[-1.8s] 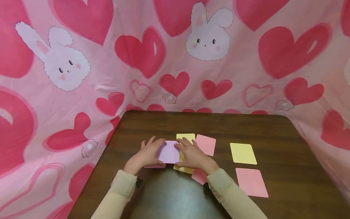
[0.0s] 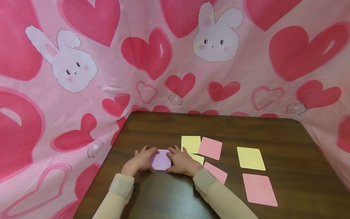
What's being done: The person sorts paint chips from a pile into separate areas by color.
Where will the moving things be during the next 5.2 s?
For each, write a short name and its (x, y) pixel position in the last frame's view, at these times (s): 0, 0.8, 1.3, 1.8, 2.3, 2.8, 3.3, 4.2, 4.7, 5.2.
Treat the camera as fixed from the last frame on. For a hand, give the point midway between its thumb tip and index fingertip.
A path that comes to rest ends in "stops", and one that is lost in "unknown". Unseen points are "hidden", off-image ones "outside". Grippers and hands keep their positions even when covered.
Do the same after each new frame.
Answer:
pink paint chip: (216, 174) (216, 174) (216, 174) (216, 174) (222, 181) (221, 181) (222, 181) (220, 179) (218, 178) (221, 178)
left hand: (156, 164) (163, 163) (184, 160) (204, 171) (208, 177) (207, 178) (208, 178) (206, 182) (206, 180) (210, 181)
right hand: (165, 164) (181, 161) (208, 165) (221, 175) (220, 183) (219, 186) (220, 187) (220, 186) (219, 186) (224, 185)

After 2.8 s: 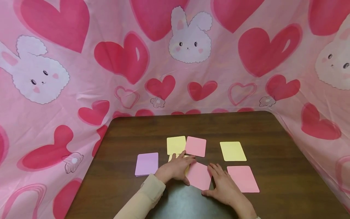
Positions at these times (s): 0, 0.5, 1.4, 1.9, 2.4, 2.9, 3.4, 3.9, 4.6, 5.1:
pink paint chip: (199, 176) (200, 176) (199, 175) (199, 175) (202, 174) (225, 170) (241, 173) (243, 176) stops
left hand: (194, 176) (194, 176) (193, 179) (192, 177) (196, 178) (217, 174) (235, 178) (238, 182) (239, 185) (237, 186)
right hand: (205, 182) (205, 182) (206, 181) (204, 182) (209, 180) (232, 177) (248, 181) (250, 184) (252, 185) (248, 181)

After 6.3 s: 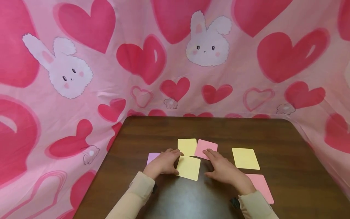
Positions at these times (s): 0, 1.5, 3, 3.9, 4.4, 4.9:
right hand: (205, 163) (193, 167) (195, 173) (194, 173) (194, 172) (196, 175)

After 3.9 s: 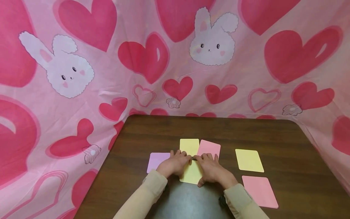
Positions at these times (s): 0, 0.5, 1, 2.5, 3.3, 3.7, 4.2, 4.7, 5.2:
yellow paint chip: (191, 172) (192, 171) (192, 171) (238, 159) (247, 158) (249, 159) (250, 160) (250, 161) (253, 161)
left hand: (186, 174) (186, 174) (185, 174) (230, 163) (241, 162) (243, 164) (243, 165) (242, 161) (218, 150)
right hand: (196, 174) (196, 173) (198, 176) (244, 164) (255, 163) (258, 163) (258, 164) (255, 162) (235, 155)

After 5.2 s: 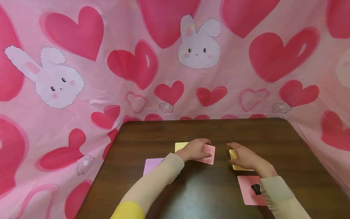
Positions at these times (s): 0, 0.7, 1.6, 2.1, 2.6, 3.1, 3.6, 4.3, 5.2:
pink paint chip: (205, 154) (203, 155) (203, 155) (204, 156) (214, 157) (236, 172) (253, 185) (256, 191) (254, 190)
left hand: (212, 151) (198, 158) (200, 157) (200, 158) (211, 159) (232, 175) (248, 190) (252, 198) (250, 196)
right hand: (228, 155) (210, 158) (209, 160) (210, 160) (221, 163) (244, 179) (262, 191) (267, 196) (263, 195)

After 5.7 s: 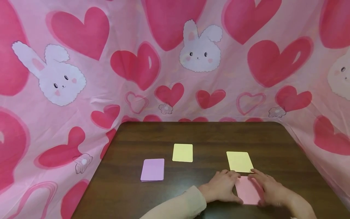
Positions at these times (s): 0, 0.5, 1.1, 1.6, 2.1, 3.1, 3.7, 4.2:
yellow paint chip: (183, 153) (183, 153) (183, 153) (184, 154) (185, 154) (187, 155) (216, 155) (235, 159)
left hand: (243, 190) (195, 155) (180, 154) (180, 156) (181, 157) (183, 157) (209, 157) (228, 162)
right hand: (254, 191) (214, 156) (191, 153) (189, 154) (189, 155) (192, 157) (223, 159) (242, 164)

